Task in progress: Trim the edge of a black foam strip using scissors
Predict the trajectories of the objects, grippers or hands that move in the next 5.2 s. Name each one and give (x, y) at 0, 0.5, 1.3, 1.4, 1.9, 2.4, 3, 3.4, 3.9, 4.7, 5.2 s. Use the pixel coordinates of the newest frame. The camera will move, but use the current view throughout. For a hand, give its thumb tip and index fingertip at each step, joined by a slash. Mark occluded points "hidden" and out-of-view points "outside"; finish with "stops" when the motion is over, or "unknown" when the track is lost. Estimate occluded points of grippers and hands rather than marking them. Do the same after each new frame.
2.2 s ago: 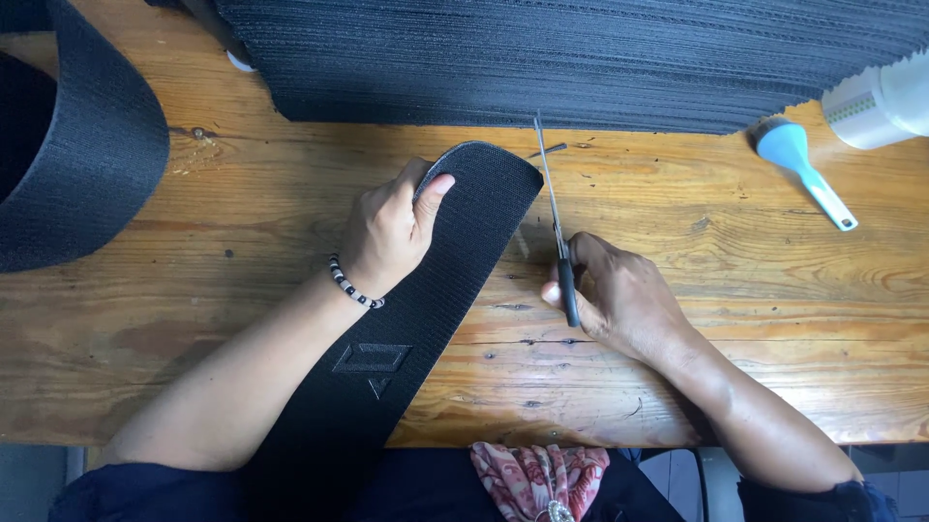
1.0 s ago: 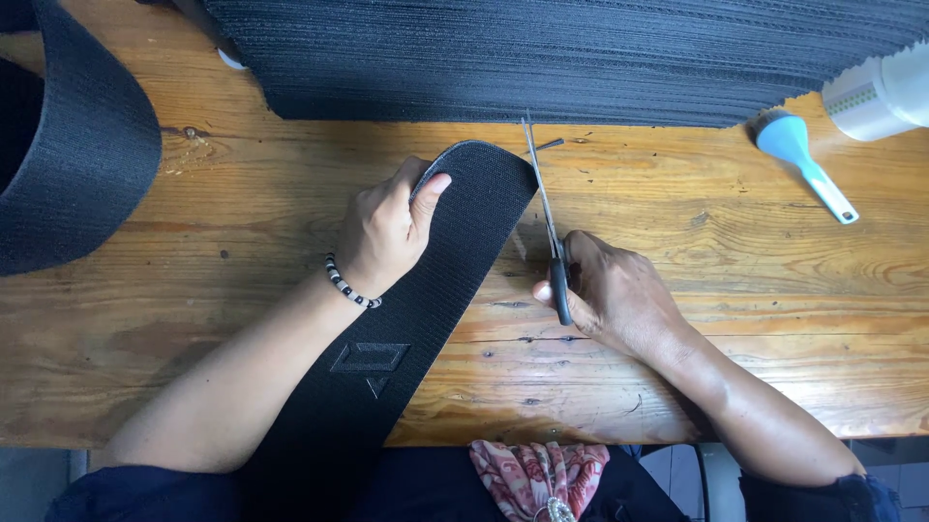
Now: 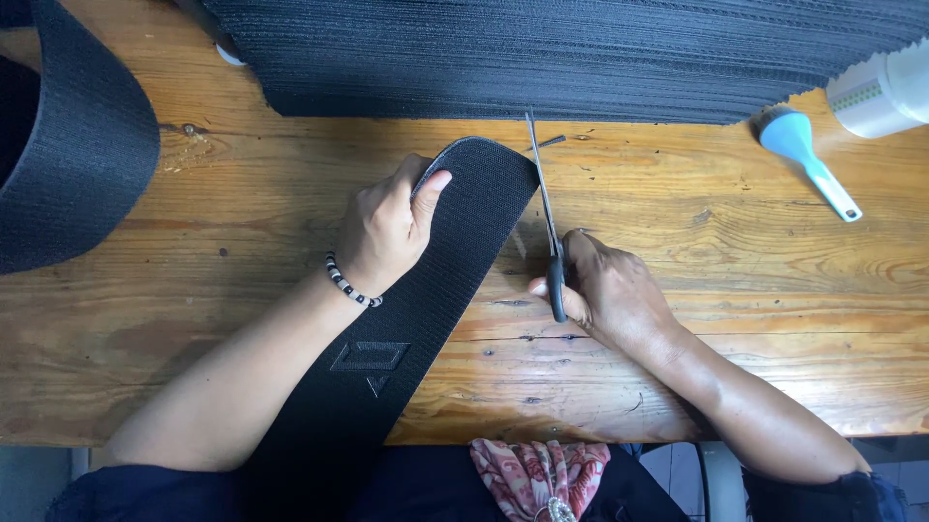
black foam strip with logo: (386, 336) (387, 338) (386, 338) (386, 338) (386, 338) (387, 341) (394, 375) (406, 369) (433, 346) (413, 368) (413, 365)
black-handled scissors: (552, 235) (555, 234) (572, 220) (588, 209) (578, 214) (637, 190) (651, 195) stops
left hand: (440, 181)/(432, 181) (444, 184)/(437, 186) (442, 181)/(435, 184) (442, 182)/(434, 184) (444, 181)/(433, 179) (452, 186)/(436, 188) (503, 229)/(491, 219) (510, 227)/(497, 203) (489, 229)/(473, 249) (486, 220)/(497, 217) (486, 214)/(497, 216)
right hand: (537, 285)/(569, 272) (540, 288)/(575, 270) (555, 270)/(578, 267) (561, 264)/(581, 265) (577, 264)/(596, 249) (673, 234)/(698, 199) (540, 240)/(536, 242) (562, 225)/(551, 229) (600, 203)/(591, 212) (574, 245)/(562, 246) (564, 238)/(553, 245)

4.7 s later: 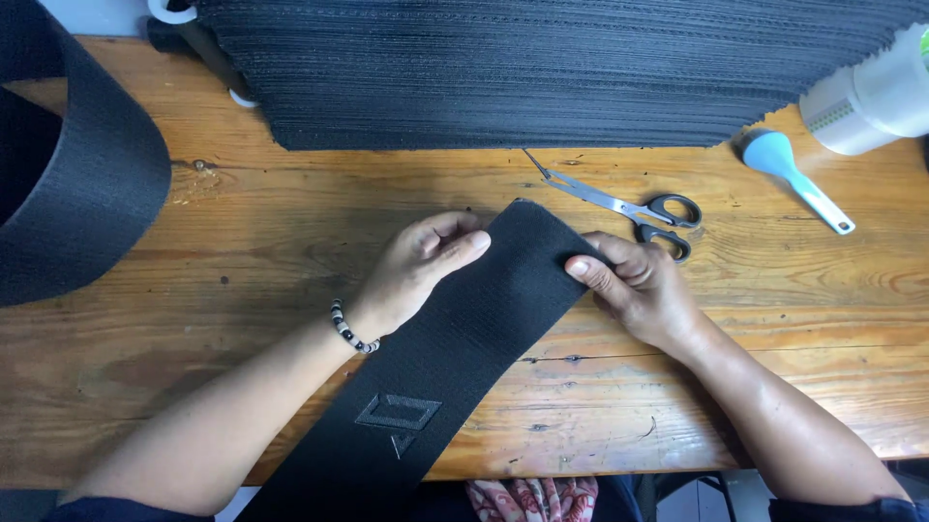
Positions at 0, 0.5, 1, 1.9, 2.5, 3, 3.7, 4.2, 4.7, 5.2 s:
black foam strip with logo: (414, 391) (413, 389) (438, 368) (511, 223) (366, 242) (345, 223) (360, 220) (367, 224) (369, 225) (379, 221)
left hand: (483, 239)/(494, 237) (483, 232)/(494, 236) (508, 275)/(464, 307) (465, 87)/(457, 106) (209, 226)/(245, 191) (192, 224)/(234, 183) (212, 227)/(256, 198) (219, 232)/(256, 190) (220, 233)/(253, 192) (227, 235)/(259, 199)
right hand: (571, 260)/(560, 262) (561, 255)/(550, 263) (617, 220)/(607, 228) (537, 326)/(520, 301) (572, 295)/(586, 297) (592, 236)/(596, 245) (613, 244)/(619, 252) (623, 251)/(658, 267) (626, 243)/(670, 260) (642, 238)/(668, 257)

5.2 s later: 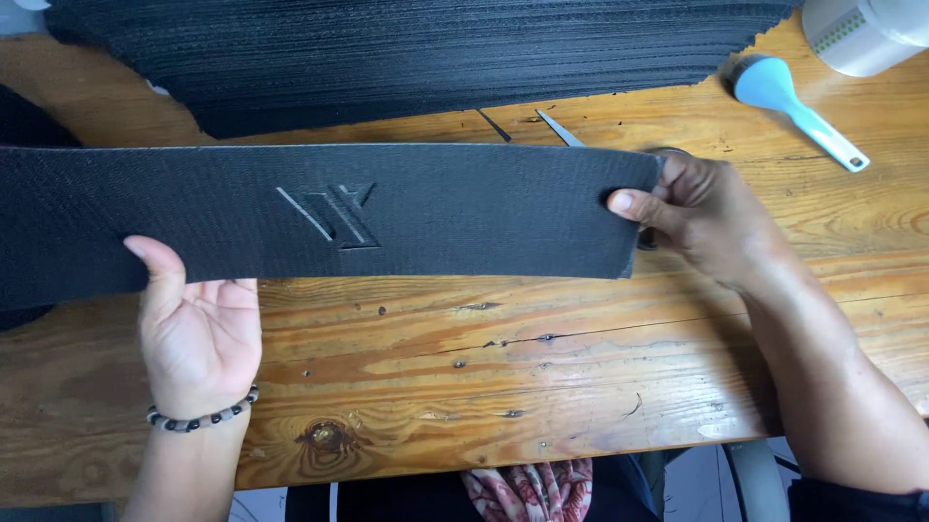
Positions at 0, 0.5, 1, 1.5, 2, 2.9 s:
black foam strip with logo: (305, 212) (441, 194) (490, 190) (493, 190) stops
left hand: (133, 244)/(175, 199) (246, 241)/(209, 210) (209, 229)/(196, 297) (223, 233)/(168, 304) (223, 232)/(176, 299) (214, 234)/(184, 302)
right hand: (614, 201)/(644, 220) (703, 166)/(723, 177) (755, 151)/(769, 156) (756, 154)/(753, 147) (757, 151)/(754, 142) (761, 148)/(753, 144)

